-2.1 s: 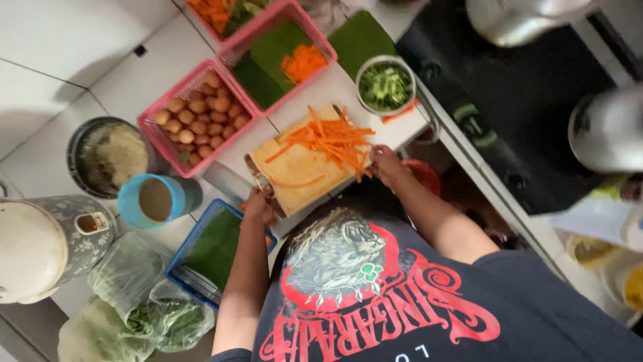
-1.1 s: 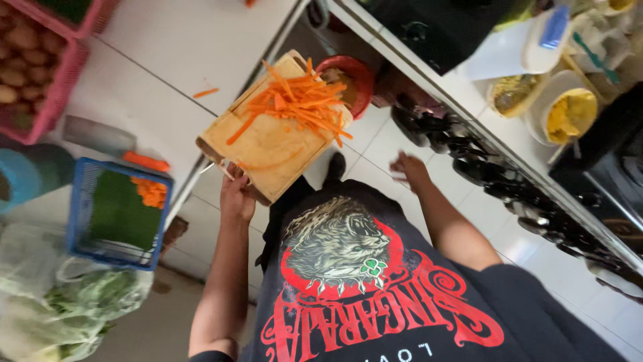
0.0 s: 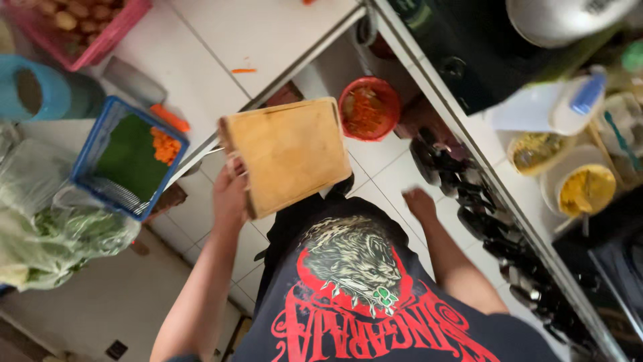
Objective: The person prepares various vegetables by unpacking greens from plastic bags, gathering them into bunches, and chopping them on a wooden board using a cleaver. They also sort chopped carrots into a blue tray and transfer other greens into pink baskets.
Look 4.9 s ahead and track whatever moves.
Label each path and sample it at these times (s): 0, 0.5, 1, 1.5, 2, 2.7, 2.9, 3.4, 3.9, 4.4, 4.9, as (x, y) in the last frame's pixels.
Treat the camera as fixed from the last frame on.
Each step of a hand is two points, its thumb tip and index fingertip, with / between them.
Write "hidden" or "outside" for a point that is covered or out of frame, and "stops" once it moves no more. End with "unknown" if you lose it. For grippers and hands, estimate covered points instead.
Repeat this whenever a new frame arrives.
wooden cutting board: (287, 156) (126, 182) (211, 96) (243, 90) (256, 65) stops
clear plastic bag: (95, 233) (95, 233) (95, 233) (95, 233) (95, 233) (95, 233) (95, 233) (95, 233) (131, 237) (129, 253) (101, 260)
left hand: (246, 177)/(246, 159) (123, 240)/(103, 218) (183, 143)/(174, 126) (205, 130)/(195, 121) (191, 223)/(197, 226) (195, 191)/(198, 192) (193, 218)/(206, 216) (70, 289)/(73, 284) (84, 272)/(71, 260) (103, 276)/(106, 267) (72, 272)/(78, 265)
right hand: (397, 194)/(400, 193) (237, 102)/(228, 91) (352, 148)/(352, 145) (323, 128)/(329, 134) (289, 101)/(275, 78) (300, 94)/(289, 70) (276, 93)/(275, 77) (113, 219)/(104, 213) (99, 242)/(82, 228) (109, 248)/(105, 246) (61, 250)/(73, 229)

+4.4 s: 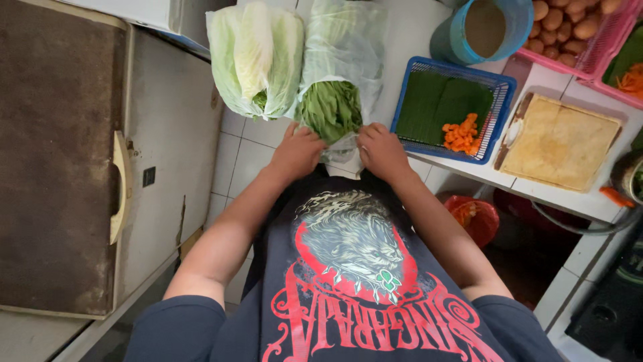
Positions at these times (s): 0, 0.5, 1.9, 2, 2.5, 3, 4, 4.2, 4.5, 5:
clear plastic bag: (342, 153) (338, 142) (371, 154) (364, 154) (357, 157) (353, 156) (430, 129) (438, 136) (410, 134) (414, 151)
whitish plastic bag: (344, 48) (344, 48) (344, 48) (344, 48) (344, 48) (344, 48) (333, 47) (334, 44) (308, 47) (308, 47)
bunch of broad leafy greens: (351, 159) (351, 159) (351, 159) (351, 159) (351, 159) (355, 130) (361, 126) (361, 126) (362, 125) (359, 115)
left hand: (317, 152)/(323, 146) (308, 122)/(311, 119) (365, 139)/(391, 129) (357, 136)/(386, 129) (353, 115)/(384, 112) (333, 132)/(344, 126) (299, 48)/(303, 50) (303, 58)/(304, 59) (348, 108)/(315, 89) (323, 89)/(323, 86)
right hand: (362, 147)/(361, 141) (340, 105)/(357, 97) (379, 162)/(395, 140) (371, 170)/(376, 151) (365, 181)/(361, 164) (369, 159)/(371, 155) (440, 129)/(438, 128) (460, 139)/(457, 139) (399, 155)/(399, 157) (430, 173)/(428, 173)

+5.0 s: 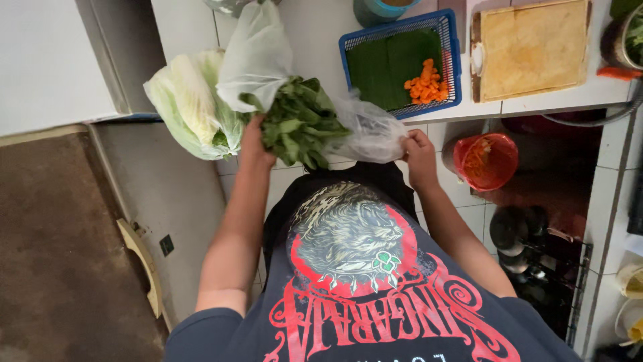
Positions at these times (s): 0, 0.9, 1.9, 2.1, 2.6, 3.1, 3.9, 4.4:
blue basket with carrot slices: (400, 66) (400, 66) (400, 66) (400, 66) (406, 84) (508, 83) (500, 75) (500, 75)
clear plastic bag: (368, 131) (428, 138) (609, 11) (628, 74) stops
whitish plastic bag: (255, 58) (255, 58) (255, 58) (255, 58) (255, 58) (304, 70) (306, 68) (305, 74)
bunch of broad leafy greens: (299, 123) (295, 80) (337, 108) (339, 115) (344, 130) stops
left hand: (263, 113)/(264, 109) (239, 108)/(251, 96) (282, 121)/(272, 116) (283, 129)/(263, 130) (277, 130)/(247, 124) (275, 125)/(267, 110) (322, 102)/(318, 93) (288, 119)/(279, 104)
right hand: (399, 141)/(398, 142) (488, 139)/(480, 129) (531, 79)/(502, 89) (515, 93)/(494, 123) (451, 105)/(457, 99) (543, 123)/(541, 115) (317, 115)/(316, 96) (310, 90)/(319, 83)

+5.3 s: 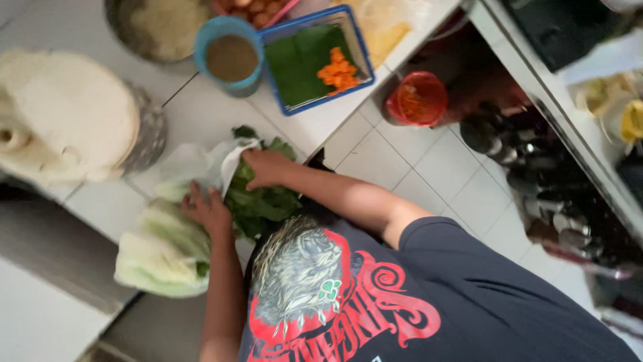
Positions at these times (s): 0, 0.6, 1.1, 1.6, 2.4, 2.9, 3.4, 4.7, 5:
whitish plastic bag: (206, 169) (209, 198) (213, 182) (218, 162) stops
bunch of long-stemmed greens: (244, 176) (325, 180) (348, 134) (385, 105) (273, 145) (280, 171) (261, 230) (287, 217) (301, 213)
rubber band: hidden hidden hidden hidden hidden (277, 170) (259, 246) (275, 190) (294, 192)
left hand: (213, 192)/(192, 185) (216, 213)/(196, 212) unknown
right hand: (248, 192)/(245, 157) (339, 181)/(313, 162) (376, 150)/(347, 121) (423, 133)/(393, 87) (341, 126)/(335, 113) (288, 134)/(284, 127) (306, 171)/(304, 161) (289, 179)/(287, 179) (316, 178)/(321, 178)

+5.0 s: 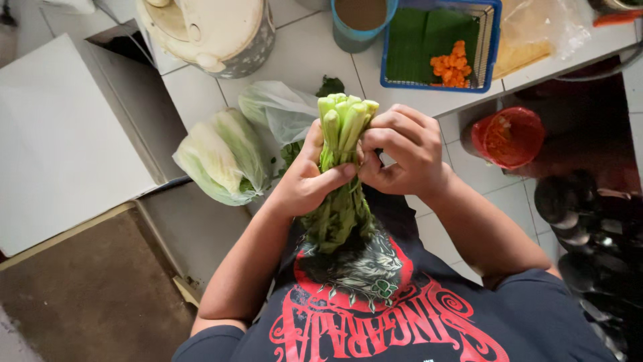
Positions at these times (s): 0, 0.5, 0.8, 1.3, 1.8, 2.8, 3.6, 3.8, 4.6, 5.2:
bunch of long-stemmed greens: (339, 171) (380, 179) (454, 188) (562, 224) (603, 228) (562, 219) (546, 214) (522, 213) (476, 215) (403, 198)
rubber band: (340, 154) (382, 151) (457, 161) (584, 197) (628, 199) (579, 189) (592, 192) (630, 163) outside hidden
left hand: (351, 168)/(345, 115) (395, 167)/(389, 128) (469, 179)/(466, 139) (590, 218)/(589, 174) (635, 216)/(636, 180) (605, 211)/(589, 166) (592, 205)/(577, 157) (571, 219)/(570, 165) (496, 218)/(502, 184) (407, 184)/(400, 164)
right hand: (365, 145)/(370, 143) (412, 157)/(420, 145) (489, 166)/(501, 161) (605, 202)/(624, 204) outside (606, 197)/(622, 196) outside outside outside (544, 169)/(538, 165)

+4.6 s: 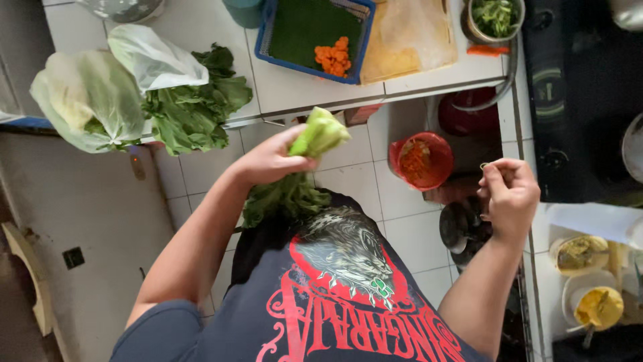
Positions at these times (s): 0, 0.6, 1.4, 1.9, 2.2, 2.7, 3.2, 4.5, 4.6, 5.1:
blue basket with carrot slices: (314, 35) (314, 35) (314, 35) (314, 35) (314, 35) (357, 11) outside (331, 23) (330, 30) (308, 21)
bunch of long-stemmed greens: (299, 166) (248, 150) (239, 81) (237, 98) (234, 94) (231, 97) (248, 121) (235, 56) (235, 60) (255, 91)
left hand: (315, 169)/(328, 140) (251, 134)/(253, 116) (215, 54)/(223, 48) (208, 82)/(212, 76) (211, 79)/(216, 74) (211, 79)/(215, 71) (222, 108)/(218, 102) (242, 52)/(231, 28) (239, 54)/(229, 32) (251, 68)/(250, 61)
right hand: (487, 167)/(491, 167) (398, 157)/(397, 154) outside outside outside outside outside (367, 57)/(358, 62) (366, 62)/(360, 68) (425, 18)/(452, 2)

